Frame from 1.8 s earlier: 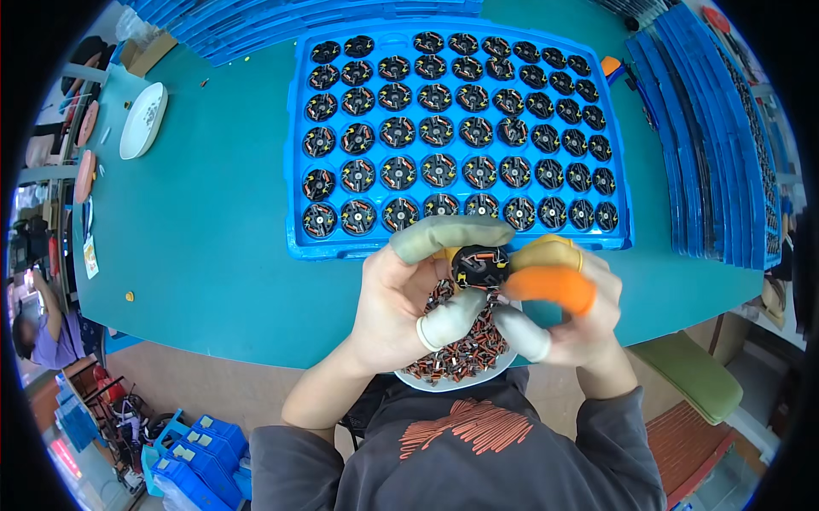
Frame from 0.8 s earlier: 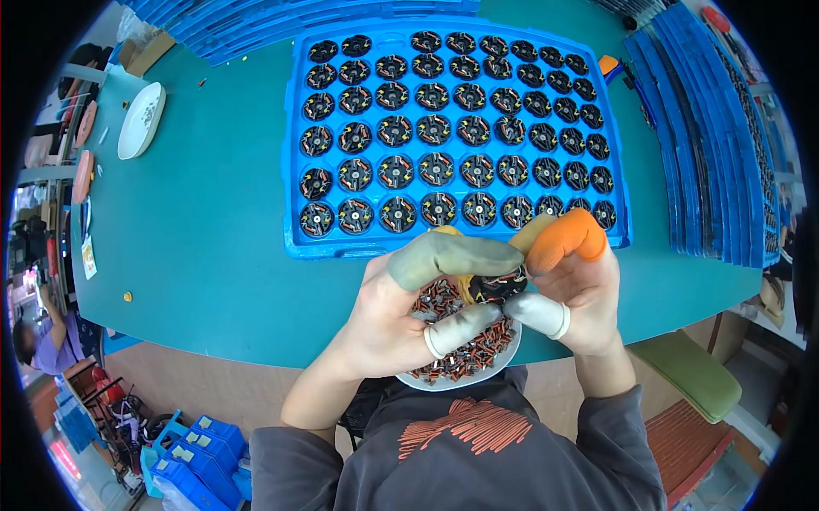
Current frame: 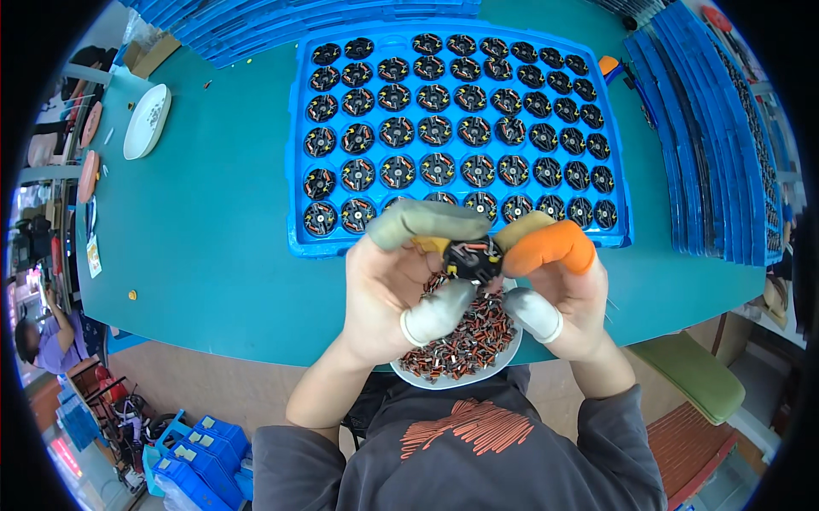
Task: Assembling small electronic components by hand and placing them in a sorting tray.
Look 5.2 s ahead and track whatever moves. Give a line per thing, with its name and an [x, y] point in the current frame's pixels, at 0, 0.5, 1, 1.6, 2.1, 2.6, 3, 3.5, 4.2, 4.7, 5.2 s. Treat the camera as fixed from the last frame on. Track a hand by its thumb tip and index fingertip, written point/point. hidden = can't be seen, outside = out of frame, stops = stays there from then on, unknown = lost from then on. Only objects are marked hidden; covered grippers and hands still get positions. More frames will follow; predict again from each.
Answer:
black round motor end cap: [472, 259] [466, 254] [465, 252] [466, 251] [465, 251] [468, 254] [473, 261] [471, 266] [458, 243] [384, 38] [394, 38]
left hand: [466, 296]/[474, 230] [463, 284]/[458, 221] [467, 284]/[453, 210] [466, 279]/[455, 205] [464, 281]/[448, 207] [467, 283]/[460, 216] [467, 287]/[466, 226] [467, 293]/[472, 242] [457, 287]/[441, 211] [390, 55]/[367, 31] [400, 53]/[379, 43]
right hand: [495, 314]/[513, 268] [474, 295]/[496, 286] [491, 293]/[495, 285] [496, 279]/[509, 268] [490, 280]/[502, 263] [486, 292]/[495, 278] [487, 297]/[510, 246] [484, 301]/[509, 218] [486, 306]/[501, 265] [449, 341]/[437, 328] [449, 343]/[452, 330]

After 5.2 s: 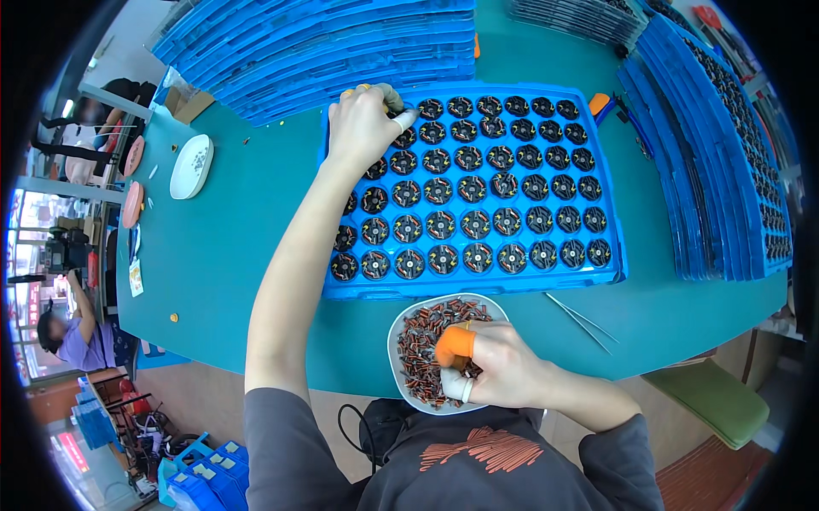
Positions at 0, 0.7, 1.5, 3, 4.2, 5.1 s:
black round motor end cap: hidden [373, 115] [444, 290] [447, 301] [465, 305] [439, 298]
left hand: [410, 117]/[392, 108] [381, 118]/[360, 106] [442, 325]/[443, 259] [461, 331]/[461, 279] [474, 337]/[475, 287] [452, 324]/[448, 269]
right hand: [449, 373]/[451, 361] [460, 356]/[457, 335] [511, 336]/[518, 311] [493, 321]/[496, 312] [487, 333]/[504, 287] [480, 330]/[480, 322]

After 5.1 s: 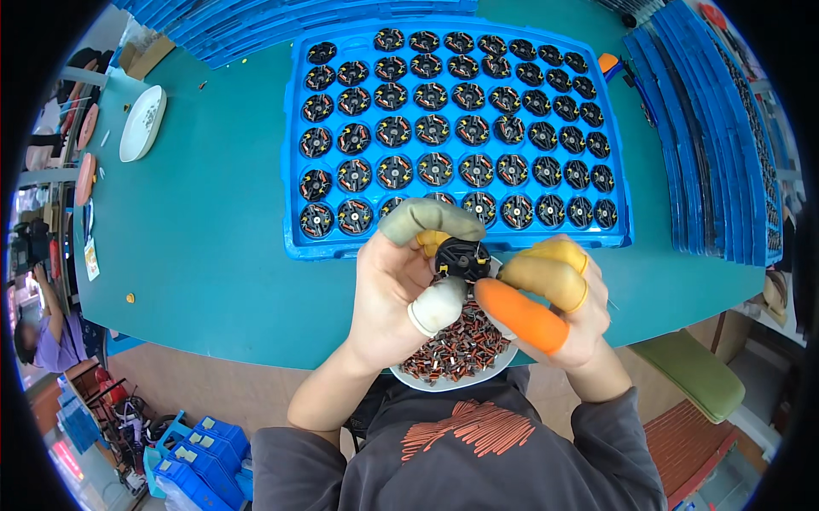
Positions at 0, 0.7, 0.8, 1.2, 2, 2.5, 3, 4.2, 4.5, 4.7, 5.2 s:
black round motor end cap: [462, 261] [462, 248] [463, 246] [478, 257] [449, 252] [436, 240] [435, 241] [474, 304] [480, 305] [481, 304] [486, 301]
left hand: [462, 291]/[458, 221] [468, 275]/[461, 211] [469, 273]/[461, 209] [480, 290]/[474, 215] [454, 284]/[445, 212] [434, 266]/[406, 189] [429, 288]/[429, 194] [459, 348]/[471, 267] [469, 343]/[485, 263] [471, 341]/[487, 265] [474, 337]/[491, 262]
right hand: [488, 295]/[495, 288] [488, 283]/[498, 265] [488, 281]/[499, 262] [495, 296]/[511, 274] [471, 338]/[474, 316] [463, 357]/[459, 343] [509, 324]/[494, 296] [502, 329]/[512, 305] [496, 341]/[507, 313] [494, 337]/[504, 312] [495, 332]/[508, 310]

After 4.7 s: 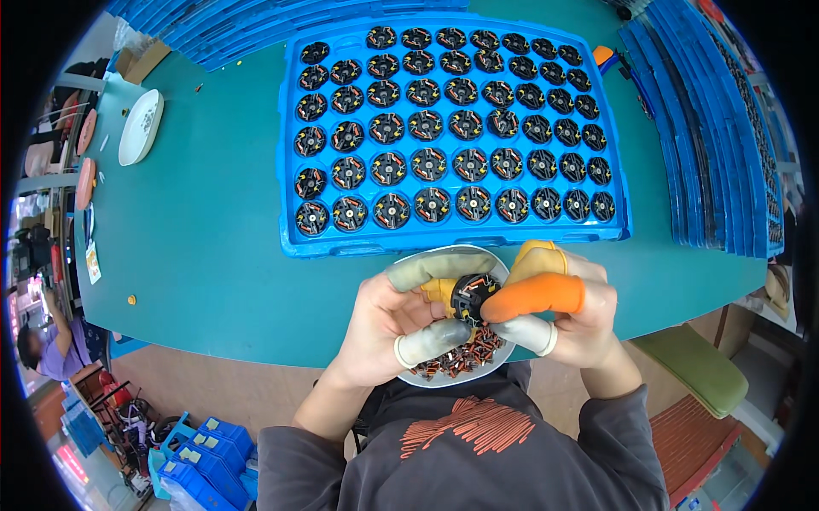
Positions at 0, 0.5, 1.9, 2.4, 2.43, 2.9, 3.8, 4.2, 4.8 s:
black round motor end cap: [475, 298] [480, 294] [469, 300] [483, 297] [484, 296] [451, 281] [467, 266] [471, 271] [480, 289]
left hand: [466, 336]/[480, 258] [469, 332]/[484, 256] [467, 326]/[478, 277] [470, 321]/[492, 264] [470, 321]/[493, 264] [457, 317]/[463, 253] [473, 295]/[456, 225] [473, 300]/[458, 232] [478, 319]/[473, 254]
right hand: [490, 331]/[499, 306] [490, 326]/[502, 303] [487, 325]/[499, 284] [495, 319]/[512, 268] [493, 319]/[511, 268] [468, 328]/[485, 299] [499, 305]/[512, 286] [491, 297]/[506, 285] [501, 321]/[517, 289]

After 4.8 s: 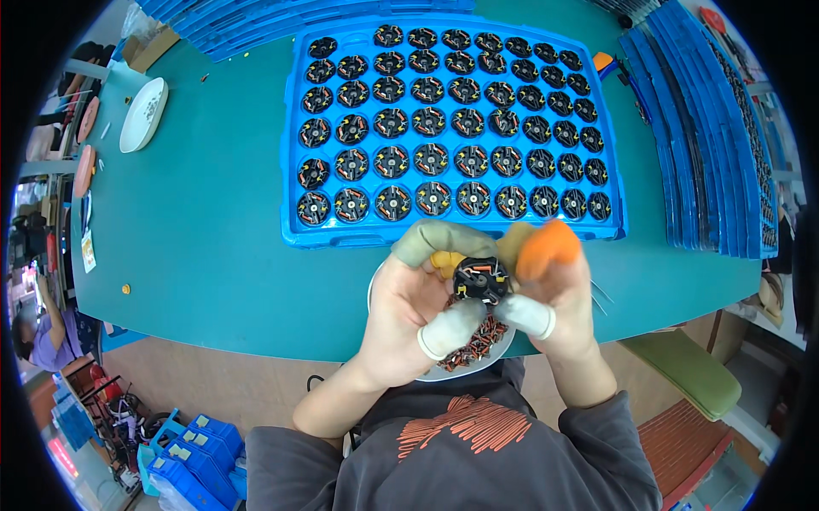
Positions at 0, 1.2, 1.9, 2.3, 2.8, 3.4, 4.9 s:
black round motor end cap: [481, 280] [351, 32] [351, 41] stops
black round motor end cap: [322, 47] hidden [312, 31] [427, 296] [445, 299] [442, 294] [468, 305]
small copper coil: hidden hidden [464, 320] [485, 313] [496, 303] [496, 293] [485, 326]
left hand: [479, 309]/[475, 244] [359, 36]/[334, 17] [315, 44]/[303, 24] [402, 332]/[416, 254] [437, 332]/[447, 256] [444, 325]/[455, 249] [466, 336]/[482, 268]
right hand: [502, 311]/[518, 280] [439, 332]/[431, 318] [476, 319]/[475, 301] [491, 318]/[495, 301] [509, 303]/[506, 291] [506, 291]/[501, 274] [496, 329]/[496, 313]

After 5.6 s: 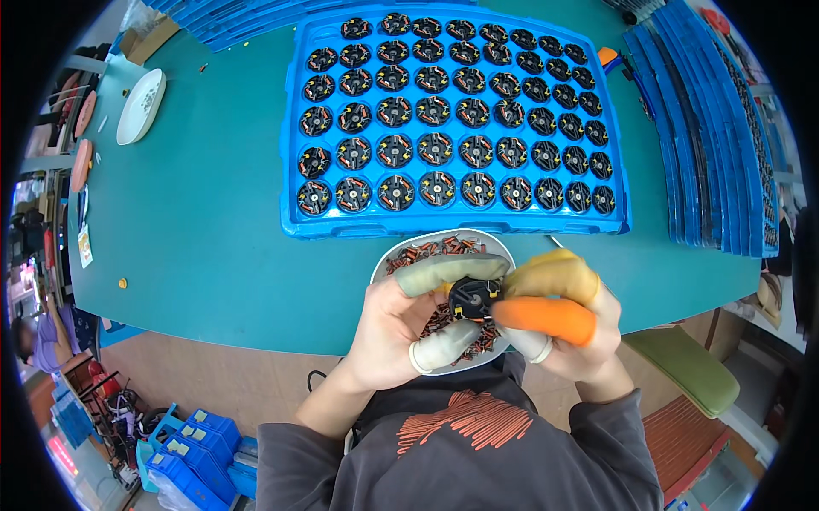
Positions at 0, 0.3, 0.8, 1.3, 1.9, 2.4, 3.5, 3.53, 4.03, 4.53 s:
black round motor end cap: [473, 299] [475, 290] [485, 307] [503, 305] [463, 279] [473, 269] [477, 271] [474, 270] [434, 253] [402, 249]
small copper coil: [490, 320] [489, 321] [487, 323] hidden hidden hidden hidden hidden [435, 270] [396, 270]
left hand: [475, 336]/[494, 264] [477, 324]/[487, 259] [478, 325]/[492, 282] [489, 333]/[511, 275] [470, 314]/[469, 252] [481, 299]/[472, 237] [478, 301]/[467, 238] [476, 300]/[465, 237] [437, 287]/[422, 213] [414, 293]/[385, 206]
right hand: [500, 325]/[496, 307] [503, 312]/[512, 299] [503, 333]/[522, 287] [512, 331]/[531, 267] [480, 319]/[498, 292] [500, 295]/[509, 288] [502, 295]/[523, 242] [497, 295]/[520, 252] [475, 329]/[476, 301] [478, 333]/[470, 314]

